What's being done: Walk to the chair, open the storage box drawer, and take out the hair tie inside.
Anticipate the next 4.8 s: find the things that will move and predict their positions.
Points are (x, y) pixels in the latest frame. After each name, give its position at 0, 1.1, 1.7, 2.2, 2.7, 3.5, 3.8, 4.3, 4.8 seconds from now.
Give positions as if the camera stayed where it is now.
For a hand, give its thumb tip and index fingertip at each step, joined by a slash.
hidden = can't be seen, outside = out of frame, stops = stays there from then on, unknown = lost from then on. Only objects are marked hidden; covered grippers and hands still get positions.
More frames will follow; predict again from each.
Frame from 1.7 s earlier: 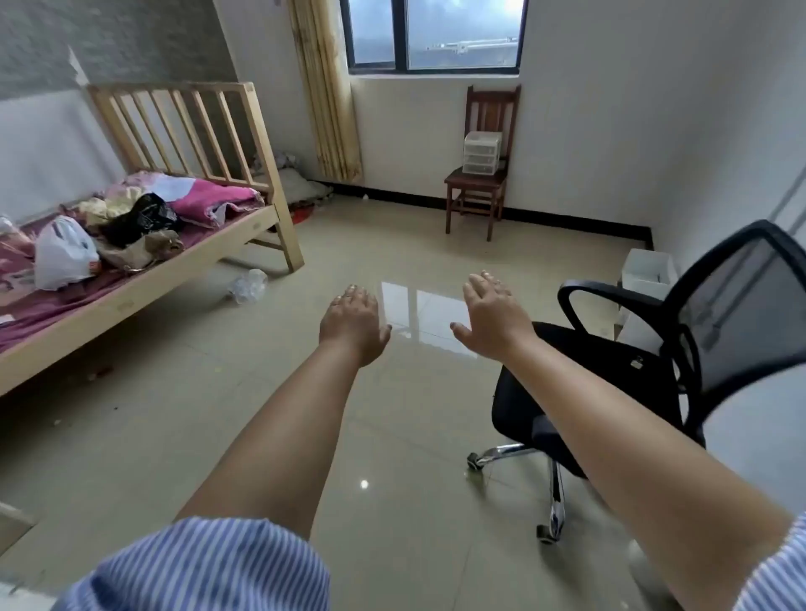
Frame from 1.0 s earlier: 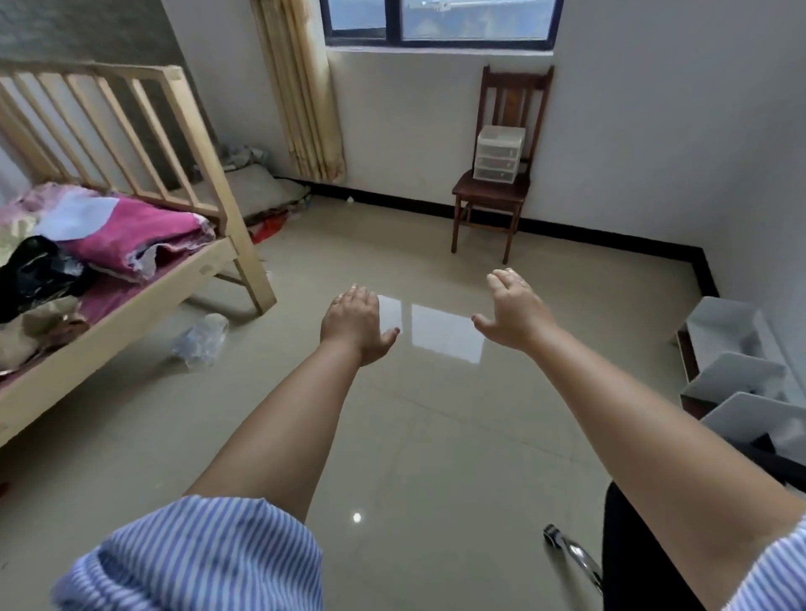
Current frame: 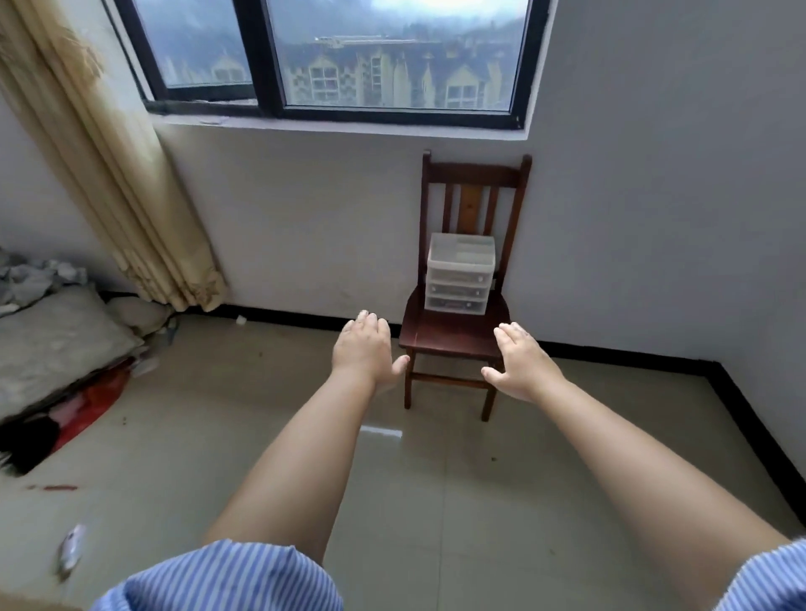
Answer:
clear plastic organizer drawer: (455, 305) (455, 305) (459, 292) (458, 294) (463, 266) stops
gray-white scrunchie: hidden hidden hidden hidden hidden (458, 294) (458, 288) (433, 278) (449, 264)
yellow hair tie: hidden hidden hidden hidden hidden (465, 293) (466, 282) (452, 296) (473, 271)
left hand: (406, 352)/(378, 313) (424, 273)/(430, 264) (419, 274)/(430, 264) (425, 271)/(433, 260) (425, 272)/(433, 260) (446, 291)/(451, 291) (450, 285)/(452, 286) (431, 274)/(431, 274) (450, 256)/(445, 260)
right hand: (481, 365)/(496, 324) (455, 281)/(456, 281) (456, 298)/(458, 289) (455, 305)/(459, 305) (454, 287)/(457, 276) (472, 293)/(470, 296) (465, 284)/(466, 284) (455, 290)/(452, 290) (475, 268)/(472, 270)

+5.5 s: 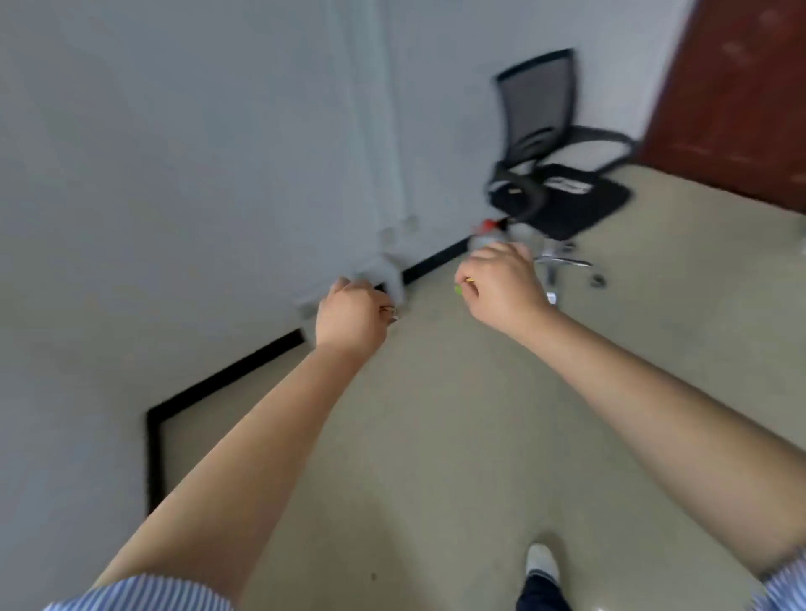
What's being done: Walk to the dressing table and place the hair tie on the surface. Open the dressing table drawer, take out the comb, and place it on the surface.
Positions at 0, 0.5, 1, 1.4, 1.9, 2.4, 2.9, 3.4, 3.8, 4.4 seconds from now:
gray-white scrunchie: (393, 316) outside outside outside outside outside outside stops
yellow hair tie: (460, 289) outside outside outside outside outside outside stops
left hand: (376, 305)/(384, 308) outside outside outside outside outside outside outside outside outside
right hand: (471, 284)/(461, 288) outside outside outside outside outside outside outside outside outside

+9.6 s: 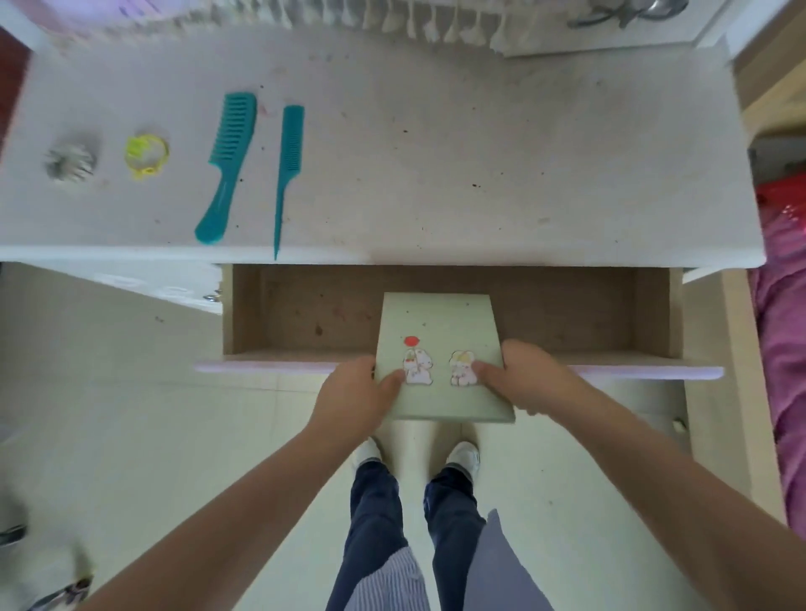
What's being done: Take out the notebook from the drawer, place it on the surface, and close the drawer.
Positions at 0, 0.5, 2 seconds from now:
wooden drawer with lilac front: (510, 328) (510, 328) (437, 269)
pale green cartoon notebook: (442, 357) (403, 194) (415, 149)
left hand: (396, 365)/(389, 390) (360, 221)/(351, 228) (396, 252)/(361, 226)
right hand: (468, 363)/(492, 385) (437, 214)/(456, 196) (475, 279)/(515, 234)

